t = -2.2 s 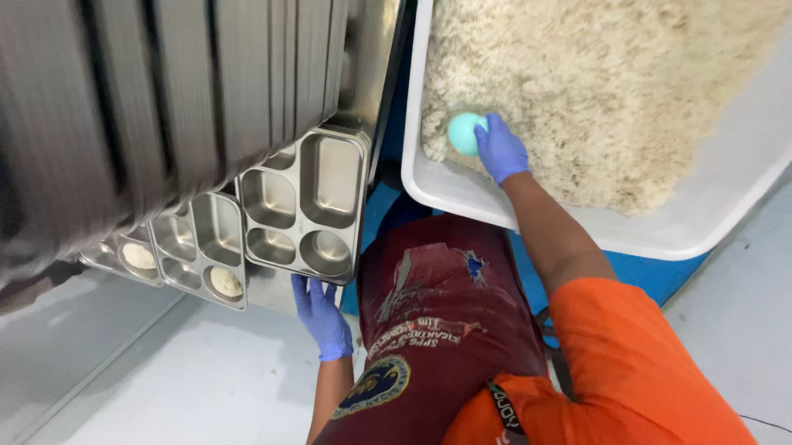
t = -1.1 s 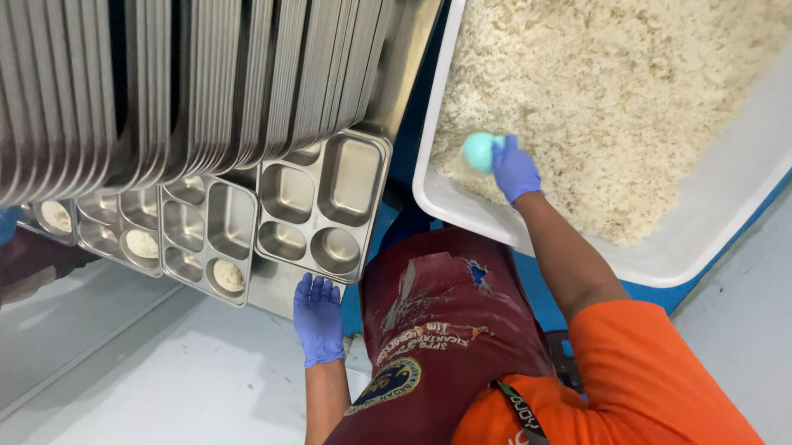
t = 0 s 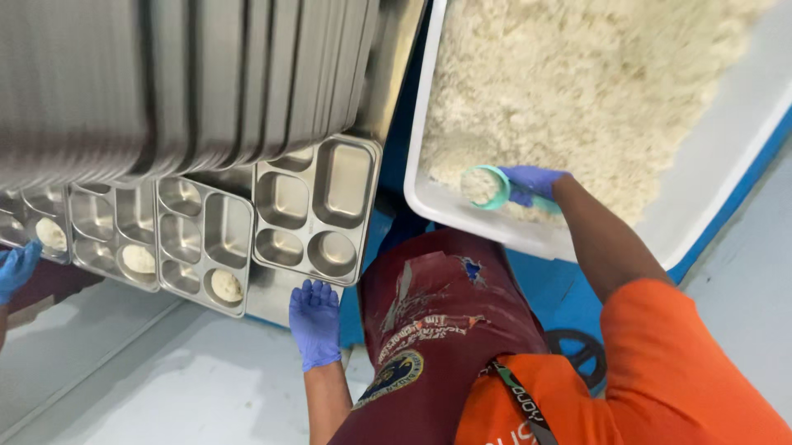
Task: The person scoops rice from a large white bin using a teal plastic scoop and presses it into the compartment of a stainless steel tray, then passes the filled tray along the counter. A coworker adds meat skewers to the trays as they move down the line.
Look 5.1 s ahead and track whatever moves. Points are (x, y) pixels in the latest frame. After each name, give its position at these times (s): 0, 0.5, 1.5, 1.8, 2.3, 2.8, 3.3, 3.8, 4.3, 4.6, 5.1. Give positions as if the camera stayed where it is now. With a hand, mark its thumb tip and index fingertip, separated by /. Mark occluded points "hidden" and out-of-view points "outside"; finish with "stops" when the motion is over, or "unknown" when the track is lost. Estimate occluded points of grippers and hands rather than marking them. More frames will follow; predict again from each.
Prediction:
teal plastic scoop: (488, 187) (416, 179) (420, 186) (422, 186) (454, 189) (542, 159) (493, 185) (495, 210) (518, 153) (393, 205) (439, 159)
steel compartment tray: (314, 208) (314, 208) (314, 206) (315, 199) (212, 279) (165, 248) stops
left hand: (294, 291)/(307, 283) (311, 268)/(321, 257) (329, 253)/(330, 245) (318, 234)/(326, 227) (228, 313)/(232, 299) (179, 303)/(182, 279) (273, 332)/(273, 316) (311, 308)/(310, 287) (321, 286)/(320, 270) (317, 270)/(336, 256) (317, 248)/(333, 242)
right hand: (493, 169)/(504, 192) (424, 169)/(427, 190) (410, 154)/(403, 162) (404, 153)/(394, 161) (437, 175)/(423, 174) (569, 133)/(544, 165) (492, 167)/(506, 163) (491, 189)/(503, 190) (523, 137)/(510, 155) (387, 180)/(384, 190) (434, 121)/(422, 128)

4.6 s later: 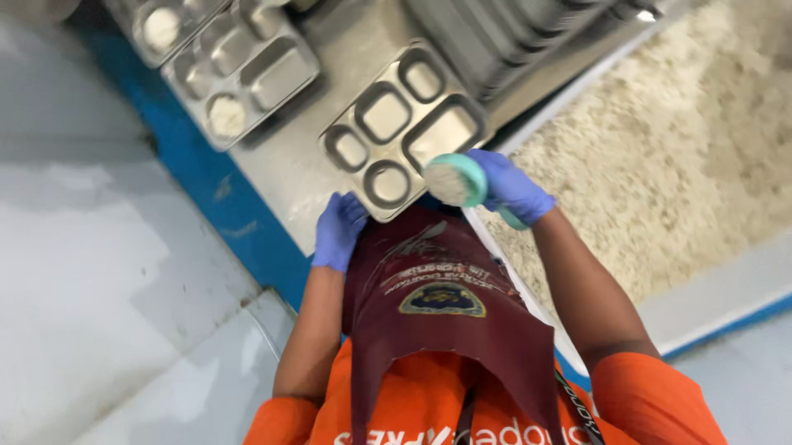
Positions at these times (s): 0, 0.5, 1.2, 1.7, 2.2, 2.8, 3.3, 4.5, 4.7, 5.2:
teal plastic scoop: (455, 180) (501, 175) (436, 188) (484, 217) (460, 225) (448, 231) (455, 233) (432, 201) (424, 198) (539, 216)
steel compartment tray: (402, 130) (403, 127) (264, 178) (305, 151) (312, 141) (295, 159) (300, 149) (266, 103) (256, 93) (252, 92)
left hand: (335, 190)/(357, 190) (355, 172)/(369, 177) (221, 211)/(227, 203) (248, 174)/(256, 171) (291, 222)/(306, 221) (293, 202)/(310, 190) (301, 193)/(314, 185) (266, 148)/(282, 138) (256, 135)/(271, 123) (271, 151)/(290, 143)
right hand: (469, 159)/(456, 165) (523, 145)/(507, 144) (445, 160)/(436, 169) (489, 189)/(478, 196) (476, 201)/(467, 203) (463, 203)/(461, 213) (469, 205)/(462, 215) (445, 174)/(433, 181) (441, 165)/(425, 177) (562, 219)/(544, 226)

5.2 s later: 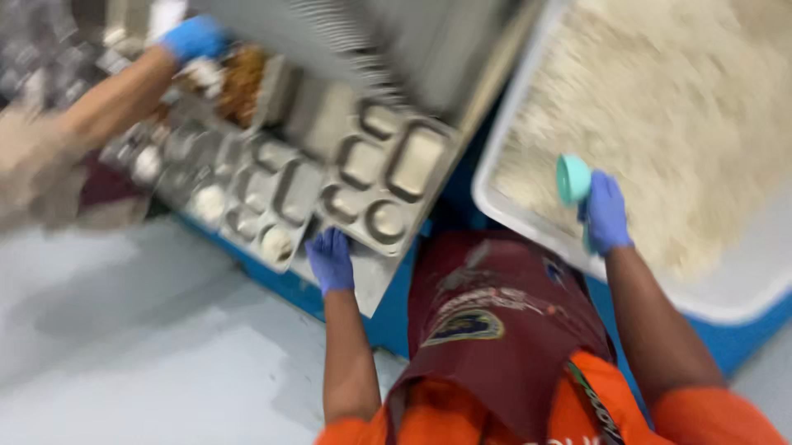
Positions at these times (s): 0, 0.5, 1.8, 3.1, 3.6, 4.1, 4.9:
teal plastic scoop: (573, 179) (541, 180) (493, 171) (451, 200) (493, 212) (483, 218) (459, 234)
steel compartment tray: (386, 176) (386, 176) (377, 176) (334, 274) (327, 263) (299, 246) (294, 205)
left hand: (305, 238)/(318, 223) (353, 265)/(354, 254) (362, 225)/(378, 201) (320, 312)/(329, 301) (309, 298)/(319, 289) (285, 281)/(296, 272) (327, 261)/(334, 257)
right hand: (598, 172)/(584, 186) (540, 174)/(556, 169) (496, 163)/(484, 172) (452, 173)/(451, 188) (493, 186)/(487, 198) (484, 195)/(479, 205) (472, 201)/(460, 206)

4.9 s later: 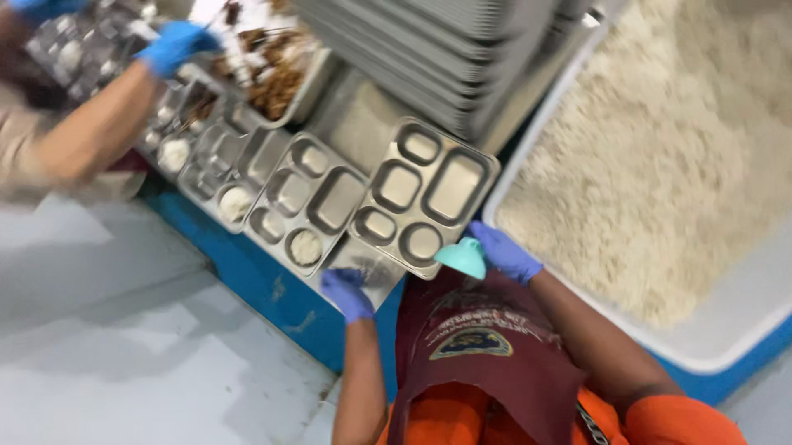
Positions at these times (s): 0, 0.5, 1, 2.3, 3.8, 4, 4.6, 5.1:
teal plastic scoop: (462, 257) (601, 245) (565, 282) (577, 287) (612, 242) (557, 215) (445, 208) (534, 224)
left hand: (326, 267)/(332, 264) (385, 265)/(371, 252) (382, 277)/(356, 265) (388, 297)/(382, 285) (398, 280)/(393, 268) (403, 277)/(399, 265) (408, 270)/(408, 259) (431, 253)/(396, 246)
right hand: (480, 227)/(465, 231) (616, 241)/(626, 249) (574, 266)/(579, 275) (589, 268)/(597, 276) (617, 237)/(609, 245) (561, 206)/(543, 208) (464, 197)/(458, 188) (557, 186)/(536, 197)

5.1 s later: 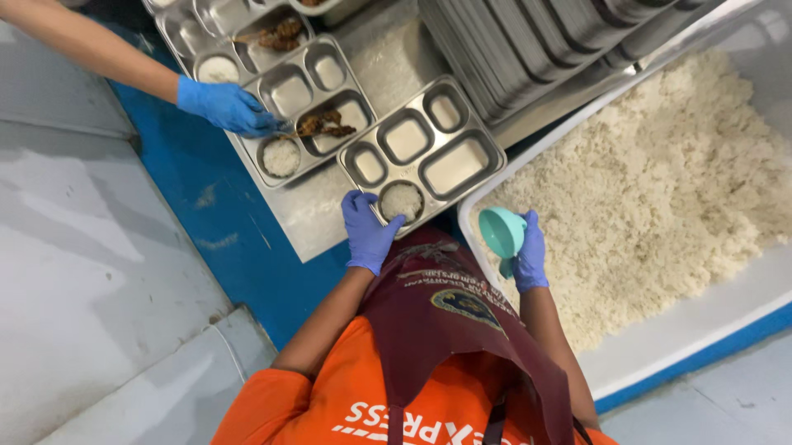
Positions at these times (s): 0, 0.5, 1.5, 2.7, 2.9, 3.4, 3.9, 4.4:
teal plastic scoop: (501, 231) (479, 213) (539, 269) (532, 231) (545, 233) (520, 283) (564, 340) (526, 312)
steel compartment tray: (422, 156) (422, 156) (420, 156) (424, 149) (416, 143) (243, 71) (232, 36) (232, 36)
left hand: (403, 218)/(373, 197) (378, 209)/(371, 194) (370, 205)/(369, 196) (367, 171)/(372, 177) (354, 157)/(356, 164) (188, 93)/(191, 99) (266, 158)/(262, 149) (320, 197)/(307, 188)
right hand: (537, 206)/(513, 209) (511, 192)/(502, 180) (565, 254)/(570, 252) (553, 228)/(546, 236) (548, 224)/(541, 235) (540, 240)/(528, 252) (578, 353)/(573, 354) (541, 308)/(545, 316)

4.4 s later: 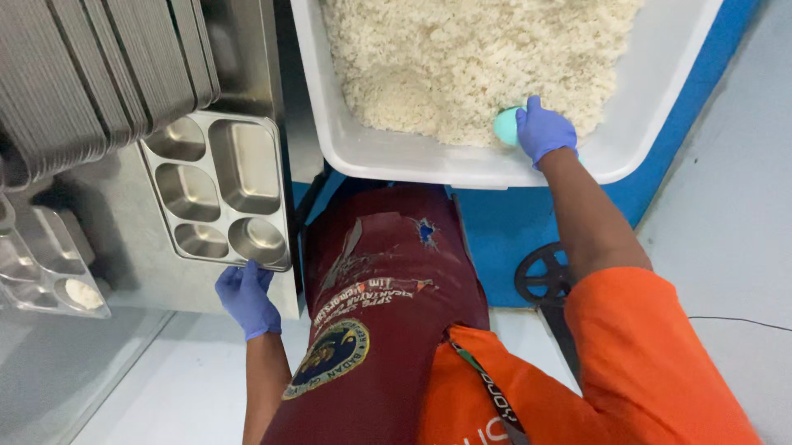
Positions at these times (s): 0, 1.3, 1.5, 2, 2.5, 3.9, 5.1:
teal plastic scoop: (510, 126) (246, 218) (242, 211) (436, 123) (519, 140) (523, 125) (521, 134)
steel compartment tray: (218, 189) (221, 177) (218, 179) (158, 260) (149, 248) stops
left hand: (250, 264)/(238, 268) (252, 237)/(254, 212) (252, 243)/(249, 220) (187, 305)/(193, 284) (252, 265)/(248, 256) (272, 240)/(268, 237) (271, 245)/(271, 237)
right hand: (518, 109)/(532, 107) (233, 198)/(238, 191) (241, 189)/(236, 172) (454, 93)/(441, 100) (556, 124)/(527, 136) (519, 97)/(530, 124) (503, 112)/(519, 125)

